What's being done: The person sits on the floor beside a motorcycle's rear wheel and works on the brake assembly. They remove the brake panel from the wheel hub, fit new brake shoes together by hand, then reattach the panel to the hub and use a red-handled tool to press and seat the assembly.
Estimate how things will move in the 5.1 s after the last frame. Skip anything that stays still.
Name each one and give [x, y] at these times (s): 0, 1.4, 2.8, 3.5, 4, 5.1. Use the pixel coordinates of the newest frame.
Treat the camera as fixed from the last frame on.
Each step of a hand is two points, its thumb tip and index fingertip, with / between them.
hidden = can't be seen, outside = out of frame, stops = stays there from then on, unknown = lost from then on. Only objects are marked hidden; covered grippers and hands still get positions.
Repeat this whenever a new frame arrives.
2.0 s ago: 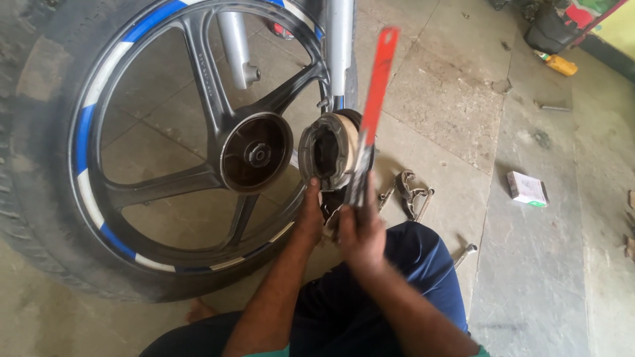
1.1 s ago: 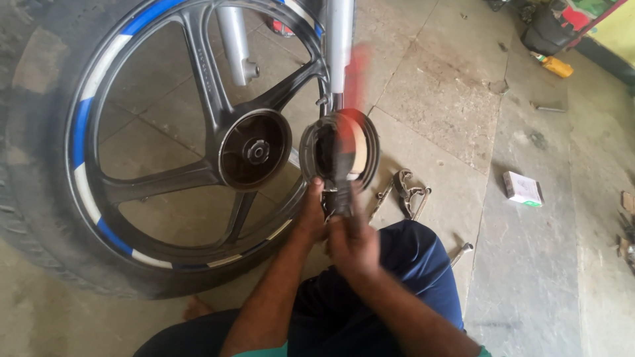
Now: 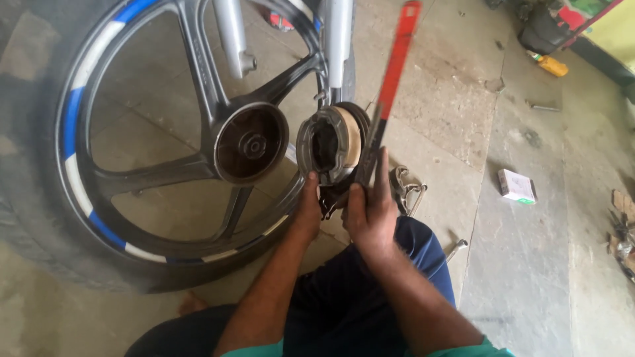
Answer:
red and black hacksaw blade: [381, 117] [378, 141] [387, 128] [373, 136] [390, 121] [376, 138]
right hand: [359, 188]/[391, 152] [351, 205]/[384, 172] [353, 194]/[387, 157] [341, 202]/[371, 165] [360, 187]/[391, 152] [344, 205]/[375, 169]

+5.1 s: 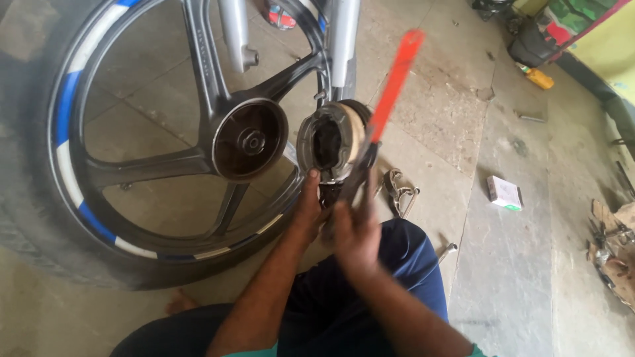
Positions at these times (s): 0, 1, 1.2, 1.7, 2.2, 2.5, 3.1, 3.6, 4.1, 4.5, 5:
red and black hacksaw blade: [373, 140] [380, 139] [392, 128] [396, 123] [373, 144] [395, 128] [376, 154] [369, 150] [390, 128] [396, 126] [394, 124]
left hand: [311, 170]/[329, 169] [313, 172]/[339, 172] [315, 171]/[342, 169] [317, 171]/[339, 170] [314, 172]/[337, 172] [317, 172]/[336, 171] [314, 172]/[336, 169] [313, 172]/[336, 171] [315, 170]/[334, 170] [317, 170]/[336, 169] [320, 172]/[340, 175]
right hand: [339, 207]/[371, 171] [351, 201]/[388, 166] [353, 195]/[388, 158] [363, 185]/[399, 149] [349, 203]/[384, 166] [358, 185]/[392, 152] [348, 215]/[381, 181] [341, 218]/[369, 179] [351, 193]/[386, 157] [356, 186]/[389, 151] [356, 182]/[393, 149]

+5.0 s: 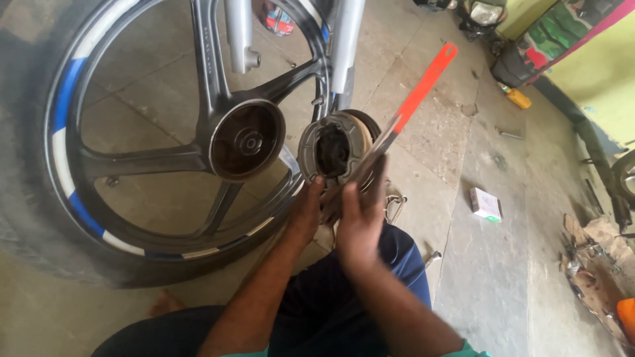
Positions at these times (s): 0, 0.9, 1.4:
red and black hacksaw blade: [391, 135] [376, 158] [390, 146]
right hand: [353, 188]/[388, 159] [337, 213]/[371, 180] [345, 206]/[385, 175]

